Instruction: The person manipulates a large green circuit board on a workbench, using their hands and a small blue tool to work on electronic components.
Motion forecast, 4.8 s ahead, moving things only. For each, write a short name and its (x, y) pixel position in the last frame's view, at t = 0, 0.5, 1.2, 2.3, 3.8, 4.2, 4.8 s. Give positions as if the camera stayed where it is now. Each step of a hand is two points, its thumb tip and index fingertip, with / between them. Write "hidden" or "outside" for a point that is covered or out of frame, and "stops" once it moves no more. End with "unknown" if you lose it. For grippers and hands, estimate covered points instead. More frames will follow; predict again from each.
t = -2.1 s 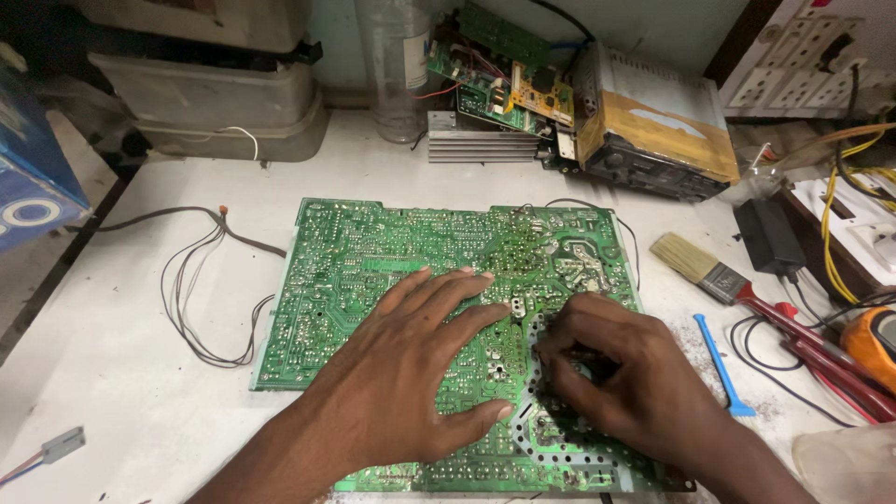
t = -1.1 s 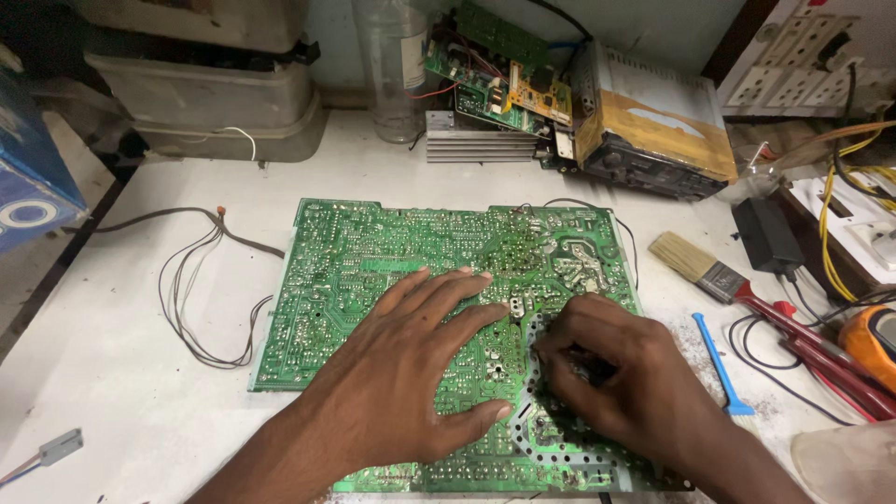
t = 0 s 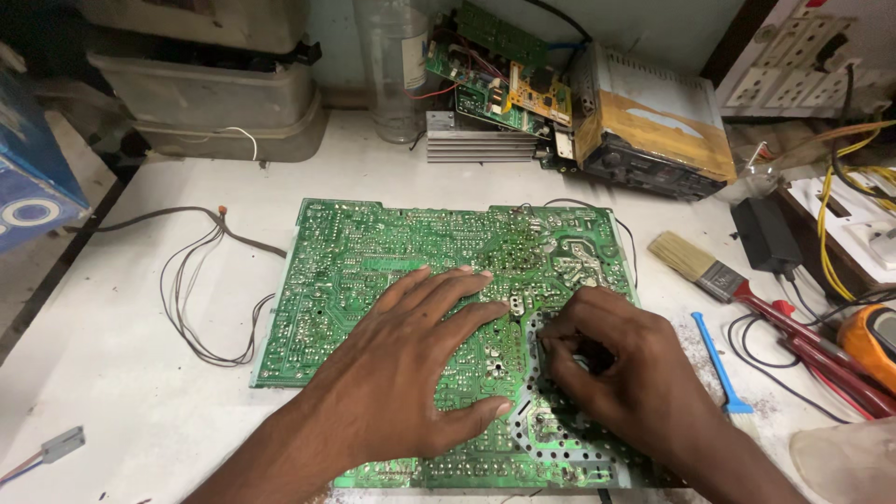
large green circuit board: (455, 340) (455, 340) (455, 340) (455, 340) (467, 377) (464, 374) (462, 372)
left hand: (495, 408)/(494, 307) (496, 412)/(492, 307) (493, 422)/(493, 316) (371, 255)/(356, 190) (358, 276)/(365, 231) (338, 261)/(338, 228) (340, 263)/(341, 231)
right hand: (555, 354)/(552, 339) (549, 365)/(544, 347) (559, 354)/(551, 344) (552, 351)/(550, 345) (589, 417)/(591, 412) (588, 406)/(596, 396) (582, 412)/(588, 405)

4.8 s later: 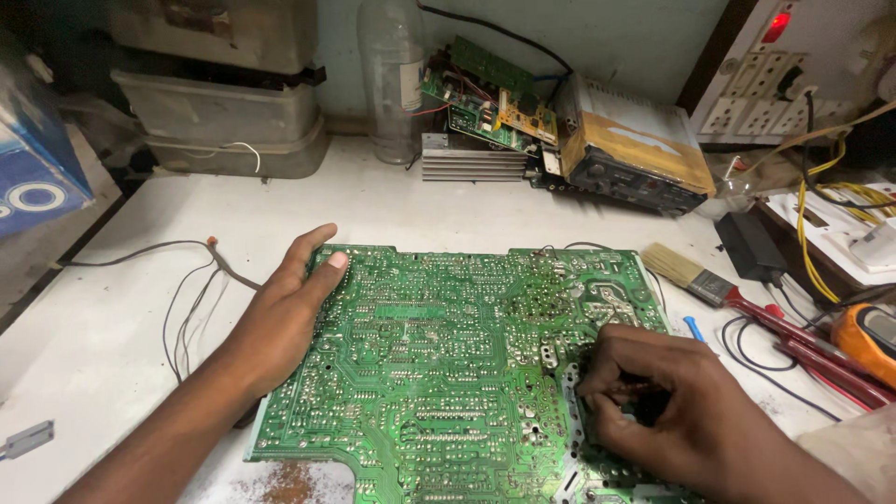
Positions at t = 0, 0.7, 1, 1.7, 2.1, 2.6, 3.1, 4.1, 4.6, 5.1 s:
thin metal scraping tool: hidden hidden hidden (628, 381) (627, 383) (624, 375) (621, 374) (618, 384) (612, 371) (613, 367)
right hand: (597, 412)/(603, 403) (597, 405)/(601, 395) (599, 406)/(602, 392) (596, 409)/(602, 400) (600, 405)/(599, 391) (599, 405)/(602, 388) (595, 401)/(599, 391) (586, 409)/(593, 397) (588, 397)/(586, 385) (589, 390)/(589, 384)

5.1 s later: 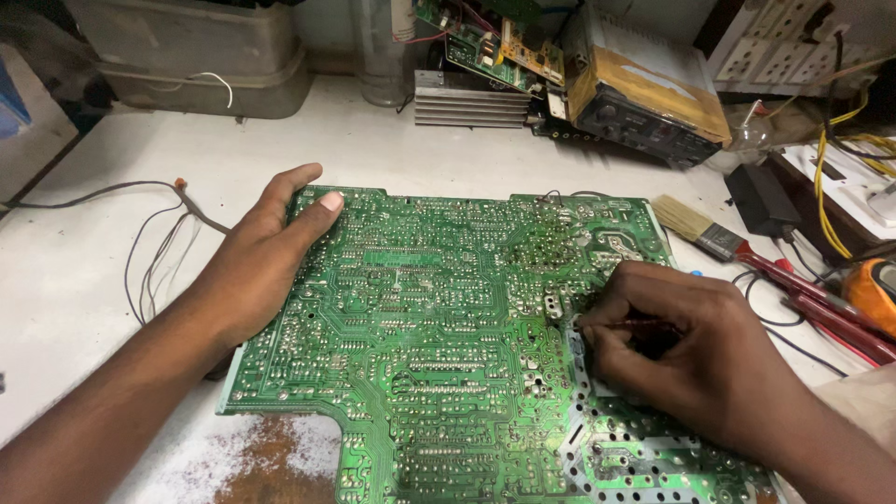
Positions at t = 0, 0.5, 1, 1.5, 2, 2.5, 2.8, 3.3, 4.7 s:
thin metal scraping tool: (630, 323) (629, 326) (626, 334) (629, 342) (633, 330) (633, 324) (629, 327) (629, 325) hidden

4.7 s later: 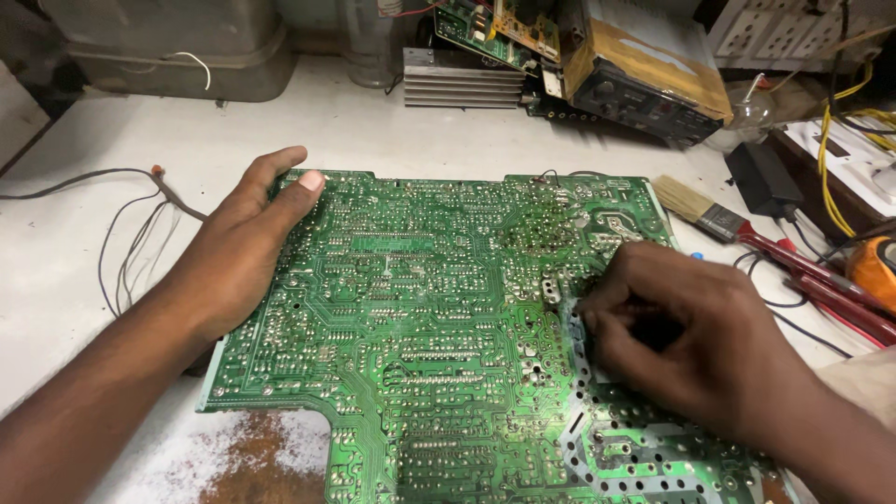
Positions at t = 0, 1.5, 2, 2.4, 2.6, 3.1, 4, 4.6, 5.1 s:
thin metal scraping tool: hidden (638, 314) (636, 313) (630, 304) (634, 316) (638, 319) (705, 298) (738, 288) hidden
right hand: (603, 333)/(599, 322) (607, 346)/(610, 340) (609, 339)/(597, 323) (608, 331)/(593, 318) (606, 341)/(598, 330) (611, 344)/(608, 334) (630, 307)/(616, 302) (745, 273)/(753, 280) (704, 284)/(745, 296)

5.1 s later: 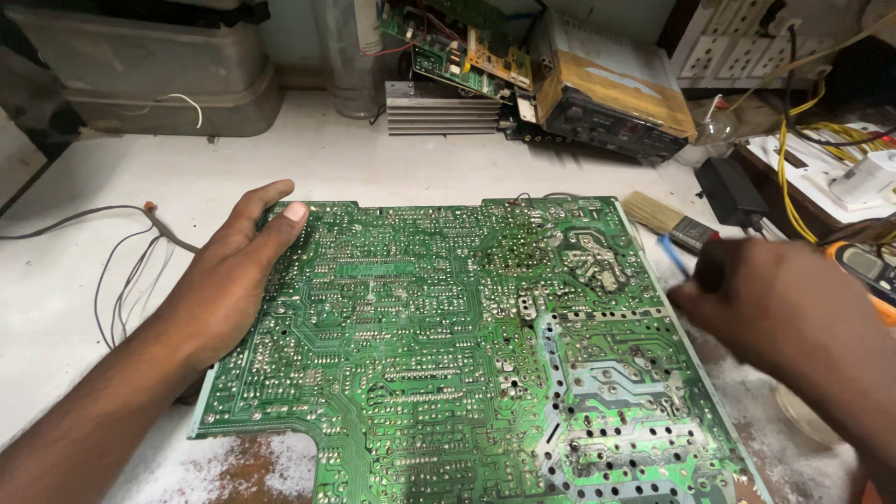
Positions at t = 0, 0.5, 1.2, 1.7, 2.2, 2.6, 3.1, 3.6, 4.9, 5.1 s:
small blue brush: (675, 258) (674, 259) (671, 261) (634, 318) (664, 258) (664, 269) (663, 267) (737, 207) (705, 251) (714, 258)
right hand: (681, 296)/(722, 306) (636, 266)/(634, 246) (632, 268)/(651, 244) (595, 344)/(590, 328) (632, 264)/(622, 256) (630, 286)/(617, 287) (623, 286)/(617, 272) (701, 226)/(722, 210) (751, 311)/(729, 310) (757, 305)/(753, 291)

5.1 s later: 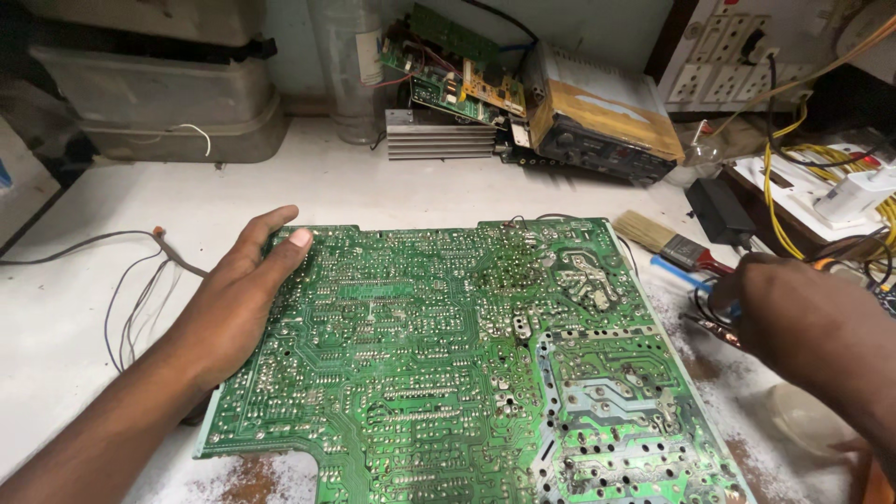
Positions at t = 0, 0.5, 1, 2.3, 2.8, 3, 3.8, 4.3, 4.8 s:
small blue brush: (687, 279) (727, 319) stops
right hand: (749, 322)/(744, 308) (724, 348)/(730, 332) (734, 344)/(738, 345) (584, 352)/(576, 342) (585, 371)/(574, 350) (581, 360)/(574, 342) (583, 357)/(578, 338) (586, 379)/(572, 361) (578, 376)/(567, 357)

